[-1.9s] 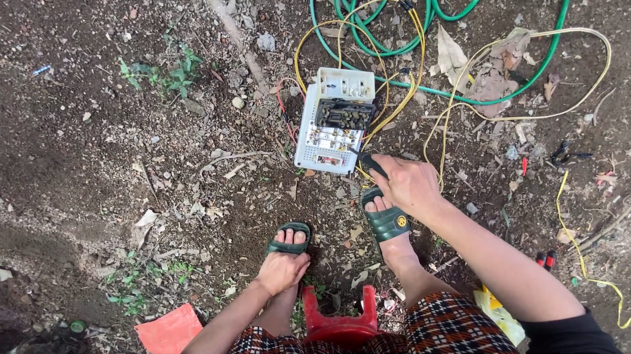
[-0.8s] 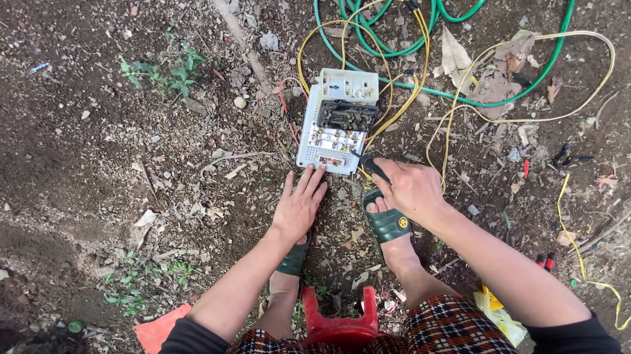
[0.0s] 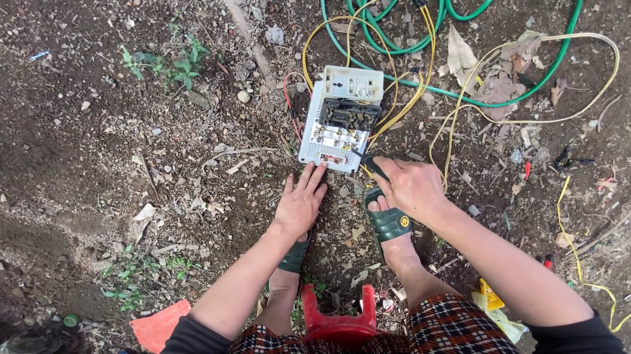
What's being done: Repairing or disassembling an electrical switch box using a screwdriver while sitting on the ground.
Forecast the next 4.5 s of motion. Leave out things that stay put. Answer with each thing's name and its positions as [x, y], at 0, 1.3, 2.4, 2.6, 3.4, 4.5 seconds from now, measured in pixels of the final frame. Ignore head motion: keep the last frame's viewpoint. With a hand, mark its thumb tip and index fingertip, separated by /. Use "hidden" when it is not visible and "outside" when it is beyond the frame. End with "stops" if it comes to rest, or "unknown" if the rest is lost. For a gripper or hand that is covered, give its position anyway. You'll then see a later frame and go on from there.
black-handled screwdriver: [371, 163] [378, 149] [360, 151] [351, 152] [346, 151] [343, 154]
left hand: [313, 205]/[323, 186] [317, 215]/[324, 188] [320, 212]/[327, 186] [321, 210]/[329, 187] [330, 197]/[339, 185] [332, 198]/[340, 185]
right hand: [379, 176]/[379, 162] [388, 160]/[387, 148] [370, 164]/[367, 149] [361, 163]/[358, 149] [357, 161]/[359, 148] [352, 163]/[355, 152]

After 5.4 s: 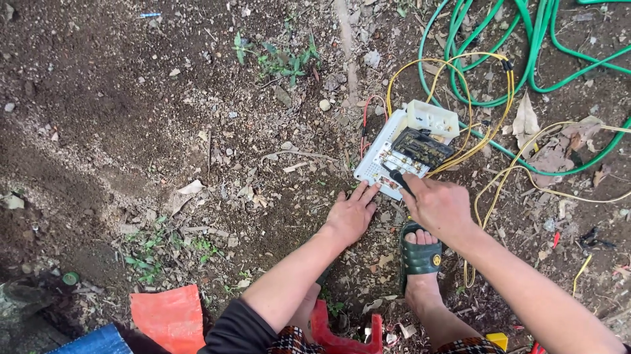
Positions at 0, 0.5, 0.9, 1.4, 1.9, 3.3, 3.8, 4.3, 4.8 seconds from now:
black-handled screwdriver: [397, 178] [420, 168] [411, 167] [410, 166] [407, 175] [410, 178] [406, 185] [413, 184] [476, 190]
right hand: [403, 189]/[407, 177] [424, 182]/[429, 168] [415, 179]/[420, 167] [413, 178]/[417, 166] [412, 187]/[416, 175] [414, 195]/[420, 181] [411, 197]/[417, 186] [418, 198]/[422, 186] [474, 181]/[478, 182]

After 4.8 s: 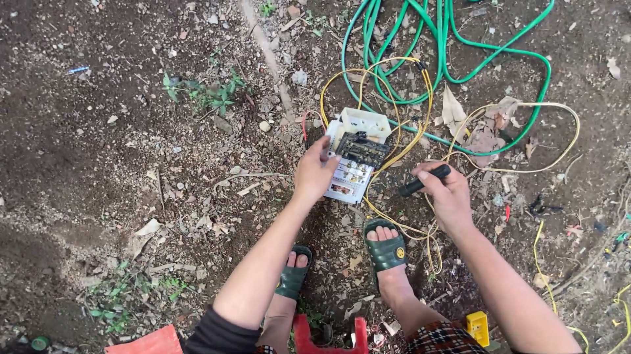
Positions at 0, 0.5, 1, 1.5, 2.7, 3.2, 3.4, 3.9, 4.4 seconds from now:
black-handled screwdriver: [422, 181] [398, 174] [432, 196] [481, 300] outside outside outside outside outside
opened socket with cream cover and black mechanism: [363, 138] [359, 137] [375, 168] [373, 240] [378, 338] [384, 349] [394, 337] outside outside
left hand: [338, 159]/[328, 141] [348, 141]/[336, 129] [354, 163]/[356, 148] [351, 241]/[361, 224] outside/[350, 350] outside outside/[397, 348] outside outside
right hand: [418, 172]/[421, 173] [379, 163]/[383, 155] [407, 187]/[406, 174] [437, 298]/[433, 272] outside outside outside outside outside

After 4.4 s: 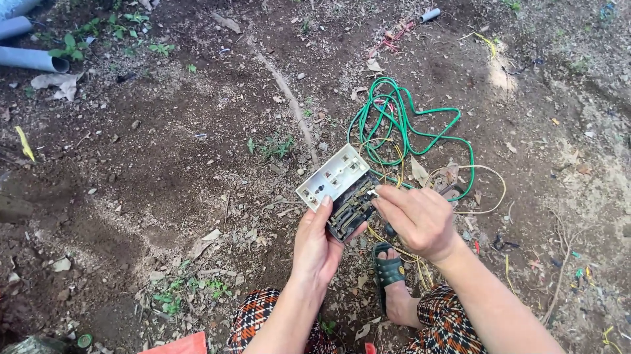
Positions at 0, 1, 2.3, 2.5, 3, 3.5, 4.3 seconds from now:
black-handled screwdriver: [390, 229] [407, 227] [399, 228] [398, 230] [455, 201] [421, 198] [414, 200]
opened socket with cream cover and black mechanism: [342, 193] [352, 198] [355, 200] [357, 200] [351, 198] stops
left hand: [324, 198]/[336, 197] [332, 199]/[346, 202] [338, 202]/[351, 203] [340, 202]/[351, 202] [333, 197]/[346, 201] [330, 197]/[342, 201] [329, 196]/[340, 199]
right hand: [378, 200]/[379, 200] [389, 205]/[382, 203] [388, 206]/[387, 207] [387, 208]/[387, 208] [436, 200]/[437, 191] [408, 205]/[418, 188] [405, 208]/[411, 193]

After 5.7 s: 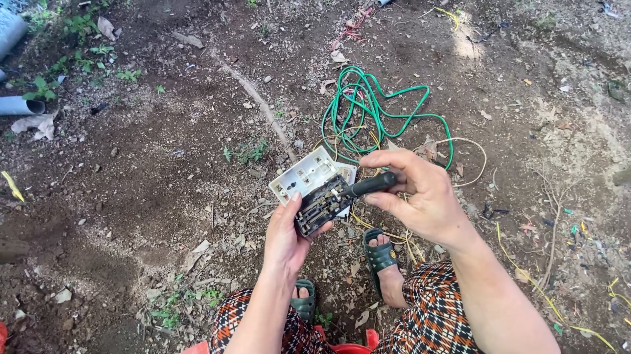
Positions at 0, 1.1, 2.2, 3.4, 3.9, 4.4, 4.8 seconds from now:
opened socket with cream cover and black mechanism: [314, 192] [315, 192] [310, 190] [327, 199] [320, 188] stops
left hand: [294, 193]/[307, 195] [295, 195]/[310, 196] [292, 193]/[305, 192] [307, 200]/[322, 203] [295, 194]/[313, 196] [299, 191]/[316, 194] [301, 191]/[318, 192]
right hand: [370, 192]/[370, 167] [370, 192]/[371, 170] [360, 194]/[362, 178] [352, 187]/[354, 189] [314, 218]/[317, 222] [319, 218]/[313, 217] [318, 218]/[311, 213]

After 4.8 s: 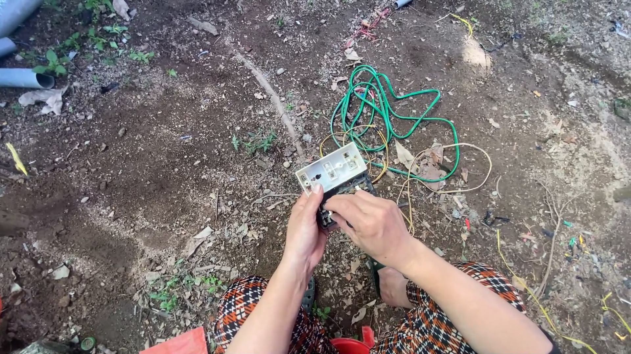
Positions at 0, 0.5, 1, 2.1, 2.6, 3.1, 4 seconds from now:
right hand: [332, 210]/[325, 204] [336, 212]/[328, 201] [333, 214]/[329, 207] [334, 212]/[334, 207] [336, 211]/[337, 207] [336, 208]/[336, 207] [363, 201]/[359, 191]

